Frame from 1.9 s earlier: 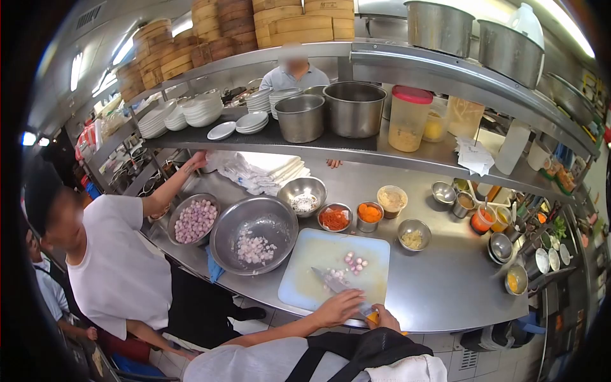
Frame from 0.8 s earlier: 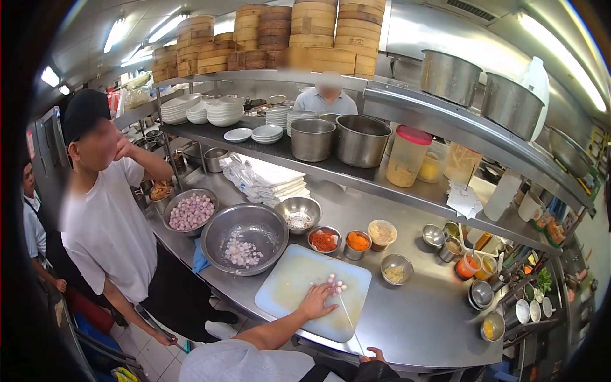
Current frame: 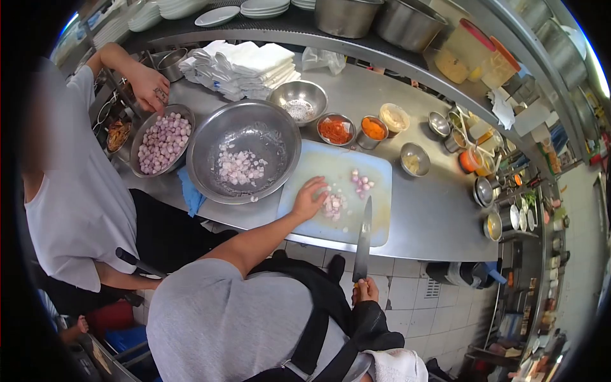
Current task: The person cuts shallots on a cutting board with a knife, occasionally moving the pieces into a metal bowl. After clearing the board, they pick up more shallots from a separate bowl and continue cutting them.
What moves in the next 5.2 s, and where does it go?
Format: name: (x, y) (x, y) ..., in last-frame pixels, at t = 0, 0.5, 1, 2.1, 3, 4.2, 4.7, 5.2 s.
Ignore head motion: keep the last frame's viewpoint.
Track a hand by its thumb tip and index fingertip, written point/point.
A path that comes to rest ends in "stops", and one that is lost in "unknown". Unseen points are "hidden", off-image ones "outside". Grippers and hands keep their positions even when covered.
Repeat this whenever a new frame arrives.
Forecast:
kitchen knife with yellow handle: (363, 250) (324, 249) (325, 241) (389, 216) (356, 235) (297, 213) (385, 236) (391, 230)
bunch of chopped shallot pieces: (332, 205) hidden hidden (338, 199) (333, 202) (247, 174) hidden hidden
left hand: (327, 192)/(327, 183) (347, 207)/(348, 194) (339, 181)/(343, 174) (299, 135)/(299, 129) (324, 194)/(323, 182) (244, 122)/(249, 111) (247, 150)/(251, 129) (363, 185)/(366, 176)
right hand: (361, 276)/(358, 277) (322, 259)/(320, 264) (321, 247)/(322, 253) (391, 248)/(388, 253) (358, 262)/(357, 265) (317, 251)/(323, 251) (380, 261)/(379, 267) (399, 257)/(397, 261)

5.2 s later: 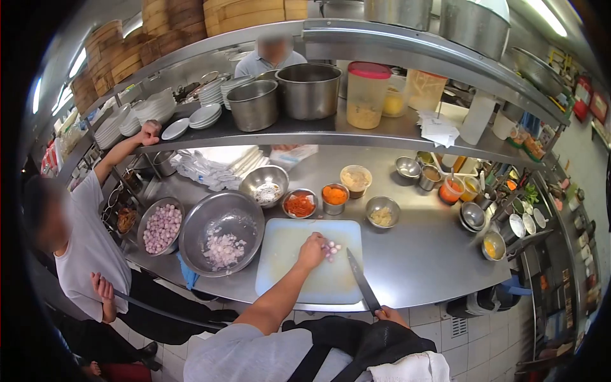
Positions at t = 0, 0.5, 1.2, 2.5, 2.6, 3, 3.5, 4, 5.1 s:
kitchen knife with yellow handle: (364, 285) (366, 285) (326, 289) (318, 290) (319, 290) (326, 290) (321, 291) (318, 286) (319, 285)
peeled shallot: (323, 247) (316, 240) (302, 270) stops
left hand: (326, 249)/(327, 240) (314, 239)/(314, 234) (302, 273)/(302, 264) (299, 272)/(302, 271) (299, 272)/(302, 270) (303, 268)/(306, 265) (300, 274)/(304, 272) stops
right hand: (375, 309)/(377, 313) (378, 307)/(381, 312) (336, 316)/(340, 312) (336, 317)/(340, 314) (336, 317)/(340, 314) (341, 315)/(344, 314) (341, 318)/(345, 313) (339, 312)/(342, 310) (339, 309)/(343, 303)

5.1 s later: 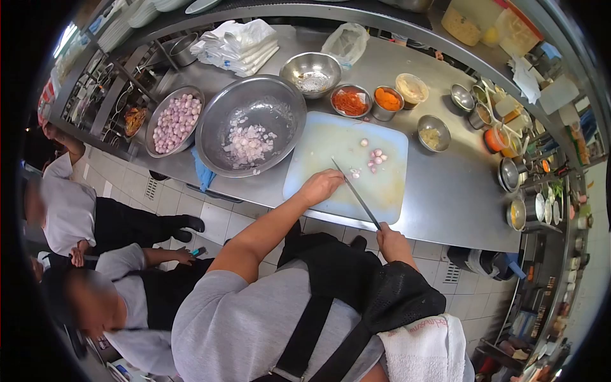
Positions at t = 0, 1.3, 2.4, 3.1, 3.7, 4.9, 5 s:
kitchen knife with yellow handle: (360, 199) (363, 197) (358, 200) (360, 204) (363, 206) (378, 212) (364, 217)
peeled shallot: (342, 178) (344, 183) (344, 179) (342, 180) (343, 179) (358, 176) (358, 176)
peeled shallot: (364, 142) (364, 142) (364, 142) (364, 142) (364, 142) (355, 146) (341, 157)
left hand: (338, 182)/(342, 180) (344, 186)/(340, 177) (341, 183)/(343, 181) (340, 183)/(342, 181) (340, 184)/(341, 181) (356, 150)/(357, 141) (345, 161)/(342, 150)
right hand: (377, 231)/(381, 225) (375, 230)/(378, 228) (375, 233)/(379, 229) (377, 237)/(382, 234) (380, 238)/(383, 235) (385, 245)/(385, 246) (378, 248)/(380, 247)

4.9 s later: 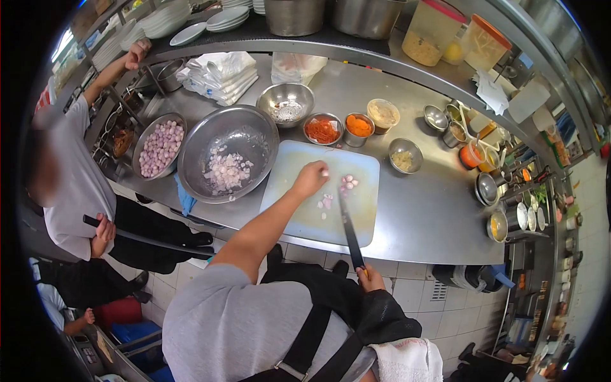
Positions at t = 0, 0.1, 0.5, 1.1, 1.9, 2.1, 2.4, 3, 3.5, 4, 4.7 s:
kitchen knife with yellow handle: (350, 235) (336, 240) (335, 227) (330, 225) (332, 224) (332, 225) (330, 224) (327, 221) (327, 220) (326, 220) (333, 222)
peeled shallot: (326, 173) (311, 184) (309, 203) (309, 201) (313, 199) (312, 202) stops
left hand: (326, 177)/(327, 168) (315, 187)/(312, 177) (312, 209)/(309, 195) (308, 205)/(310, 202) (312, 201)/(315, 199) (310, 204)/(311, 200) (309, 208)/(309, 205) (308, 207)/(310, 206) (310, 207)/(313, 205) (310, 207)/(312, 204) (312, 205)/(314, 200)
right hand: (358, 267)/(359, 268) (351, 269)/(354, 269) (346, 256)/(350, 255) (347, 258)/(351, 254) (345, 252)/(348, 251) (345, 254)/(349, 253) (348, 256)/(352, 253) (347, 253)/(351, 249) stops

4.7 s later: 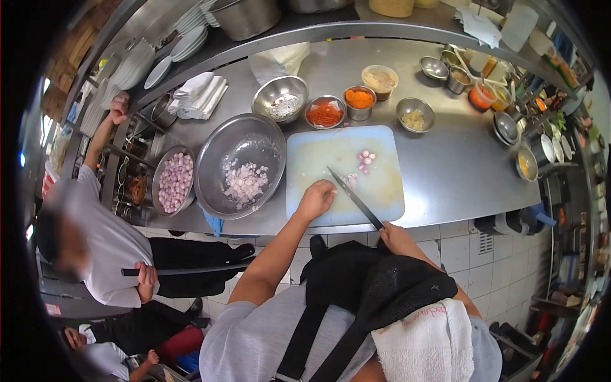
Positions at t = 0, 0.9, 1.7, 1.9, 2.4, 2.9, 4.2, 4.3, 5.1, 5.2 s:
kitchen knife with yellow handle: (360, 202) (355, 207) (350, 205) (350, 205) (350, 205) (349, 206) (352, 211) (353, 211) (392, 191) (397, 193)
right hand: (380, 227)/(383, 226) (381, 232)/(385, 230) (376, 231)/(379, 227) (375, 230)/(377, 227) (374, 232)/(378, 229) (373, 232)/(377, 230) (378, 239)/(382, 235) (379, 239)/(382, 236) (405, 228)/(408, 230) (408, 231)/(411, 232)

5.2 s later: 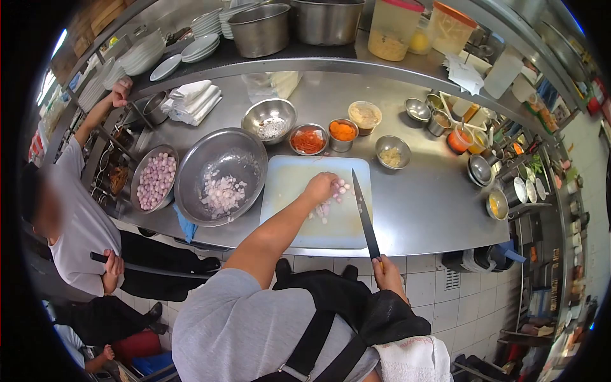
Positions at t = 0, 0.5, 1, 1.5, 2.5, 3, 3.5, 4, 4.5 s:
kitchen knife with yellow handle: (367, 222) (362, 217) (330, 236) (334, 228) (326, 233) (323, 231) (322, 231) (329, 232) (329, 231)
peeled shallot: (336, 183) (334, 187) (282, 210) (299, 218) (303, 214) (303, 215) (304, 216) (305, 216) (297, 218)
left hand: (335, 185)/(338, 180) (335, 185)/(332, 183) (285, 211)/(281, 208) (302, 220)/(302, 214) (305, 218)/(305, 217) (303, 219)/(305, 217) (303, 219)/(305, 217) (307, 218)/(304, 217) (299, 221)/(294, 219)
right hand: (374, 257)/(377, 259) (366, 252)/(365, 257) (350, 261)/(352, 262) (352, 255)/(354, 251) (348, 260)/(352, 256) stops

